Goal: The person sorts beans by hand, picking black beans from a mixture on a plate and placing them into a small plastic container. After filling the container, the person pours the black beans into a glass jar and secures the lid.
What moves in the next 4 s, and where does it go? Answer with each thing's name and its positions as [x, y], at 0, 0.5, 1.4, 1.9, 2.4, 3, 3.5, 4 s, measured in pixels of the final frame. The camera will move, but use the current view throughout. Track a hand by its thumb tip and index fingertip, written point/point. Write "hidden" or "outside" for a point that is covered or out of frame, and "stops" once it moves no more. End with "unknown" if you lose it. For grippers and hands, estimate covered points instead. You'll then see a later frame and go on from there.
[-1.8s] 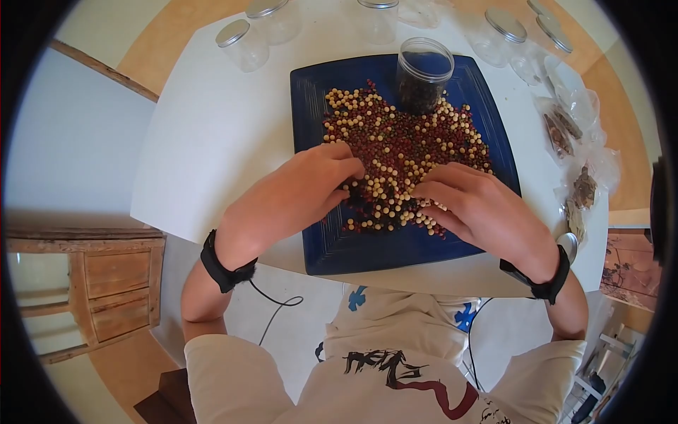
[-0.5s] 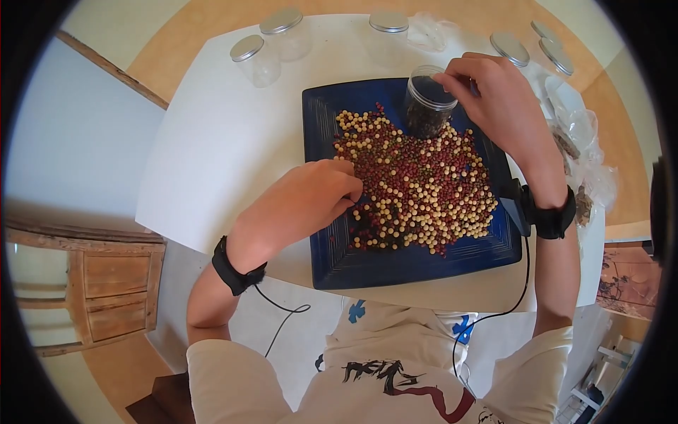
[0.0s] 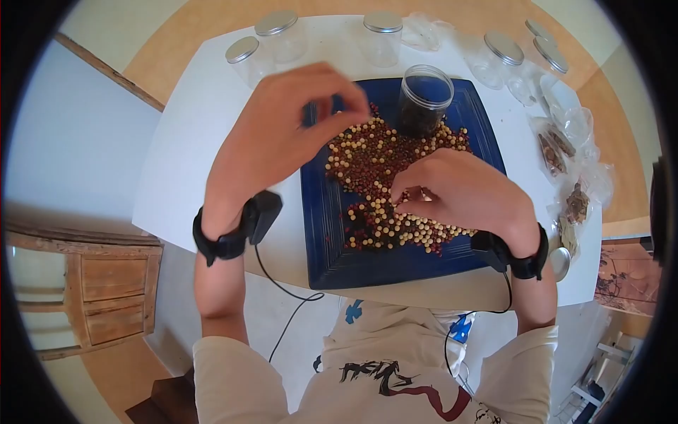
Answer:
blue square plate: [403, 185] [403, 185] [403, 185] [403, 185] [403, 185] [406, 186] [375, 191] [369, 189]
left hand: [350, 120]/[354, 113] [427, 88]/[416, 77] [321, 177]/[330, 163] [354, 145]/[353, 134] [373, 64]/[366, 59] [413, 88]/[405, 94] [377, 89]/[366, 94] [361, 100]/[359, 97]
right hand: [405, 205]/[403, 198] [396, 209]/[393, 200] [436, 86]/[442, 85] [487, 75]/[480, 67] [446, 62]/[438, 77] [475, 67]/[464, 92] [487, 100]/[472, 87] [478, 124]/[467, 96]

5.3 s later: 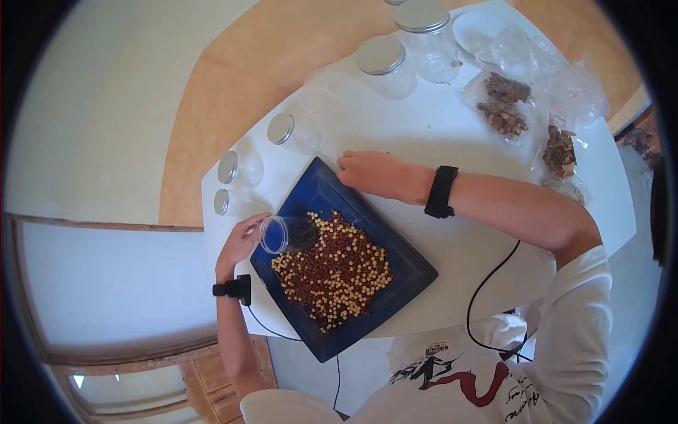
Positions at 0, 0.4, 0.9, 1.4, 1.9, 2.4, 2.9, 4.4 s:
blue square plate: [337, 261] [344, 260] [351, 254] [353, 253] [365, 250] [369, 248] [367, 252] [365, 258]
black bean: hidden [402, 134] [402, 134] [395, 104] [299, 172] hidden hidden hidden
left hand: [266, 228]/[269, 216] [255, 265]/[261, 266] [262, 259]/[255, 251] [263, 256]/[256, 245] [269, 245]/[264, 233] [268, 241]/[263, 225] [281, 278]/[269, 256] [308, 310]/[308, 303]
right hand: [358, 182]/[356, 181] [367, 165]/[361, 166] [431, 123]/[414, 109] [405, 107]/[399, 105] [310, 171]/[304, 166] [366, 131]/[352, 120] [387, 227]/[381, 217] [327, 307]/[325, 303]

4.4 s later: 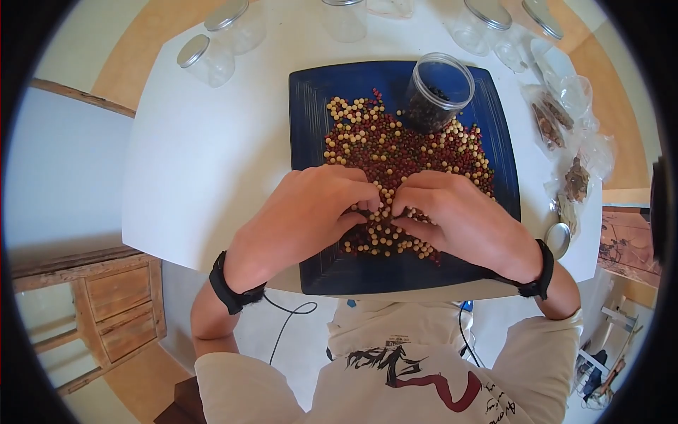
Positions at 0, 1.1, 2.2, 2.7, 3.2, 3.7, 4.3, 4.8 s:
left hand: [359, 219]/[368, 206] [435, 64]/[437, 50] [431, 65]/[431, 67] [393, 198]/[403, 186] [366, 213]/[373, 207] [399, 145]/[397, 129] [444, 82]/[430, 68] [404, 156]/[397, 141]
right hand: [406, 217]/[404, 211] [475, 74]/[485, 72] [429, 229]/[440, 226] [475, 131]/[477, 125] [465, 95]/[478, 88] [442, 212]/[440, 203] [418, 235]/[420, 228] [451, 189]/[451, 179]

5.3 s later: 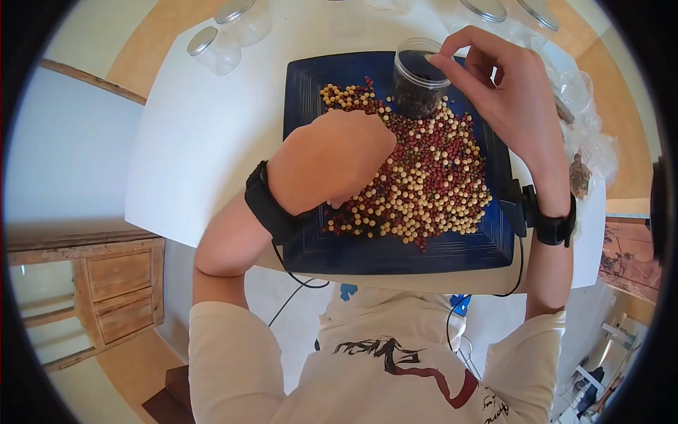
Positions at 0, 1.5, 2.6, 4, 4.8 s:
left hand: [340, 182]/[351, 166] [331, 194]/[341, 189] [327, 201]/[339, 195] [393, 75]/[392, 61] [384, 202]/[393, 200]
right hand: [440, 61]/[450, 58] [415, 151]/[423, 142] [403, 189]/[406, 176] [428, 105]/[435, 93] [437, 69]/[460, 72]

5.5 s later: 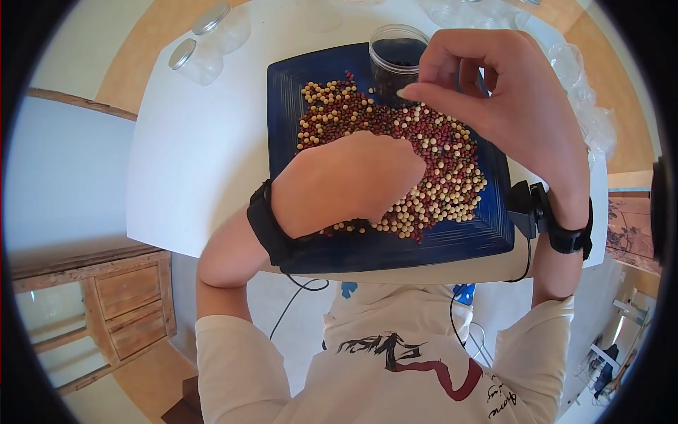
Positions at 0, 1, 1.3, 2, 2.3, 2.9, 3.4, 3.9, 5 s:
left hand: [376, 200]/[376, 197] [378, 198]/[387, 189] [375, 170]/[381, 157] [401, 61]/[397, 45] [403, 51]/[399, 38] [401, 67]/[392, 50] [369, 182]/[375, 183] [376, 188]/[380, 191] [365, 200]/[376, 190]
right hand: [413, 91]/[438, 85] [425, 168]/[426, 156] [420, 198]/[419, 188] [398, 219]/[389, 213] [391, 219]/[386, 214] [392, 219]/[388, 216] [422, 56]/[422, 45] [428, 53]/[433, 47] [435, 172]/[434, 166]

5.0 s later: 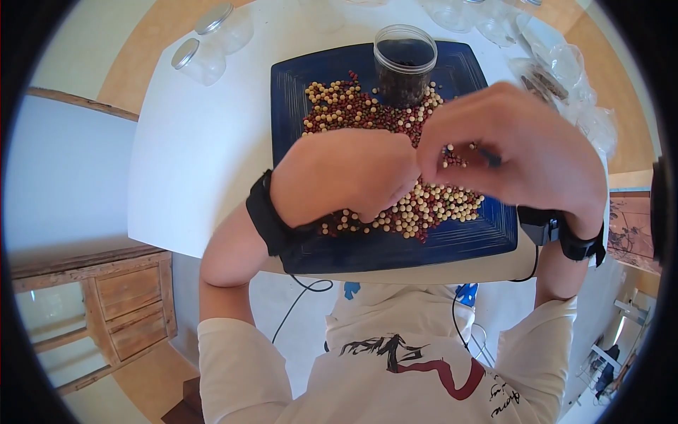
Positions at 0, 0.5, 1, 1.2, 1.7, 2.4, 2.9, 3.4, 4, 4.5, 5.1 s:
left hand: [368, 201]/[379, 190] [392, 136]/[394, 121] [413, 41]/[409, 32] [405, 44]/[404, 32] [376, 70]/[375, 57] [367, 181]/[379, 179] [397, 170]/[397, 171] [387, 176]/[392, 169] [368, 196]/[382, 172] [374, 170]/[387, 158] [366, 184]/[378, 181]
right hand: [439, 170]/[439, 165] [402, 219]/[394, 215] [397, 221]/[390, 215] [396, 223]/[390, 218] [428, 55]/[422, 45] [434, 51]/[434, 43] [421, 177]/[418, 174] [427, 185]/[424, 179] [407, 221]/[396, 217] [389, 229]/[383, 226] [431, 54]/[430, 46]

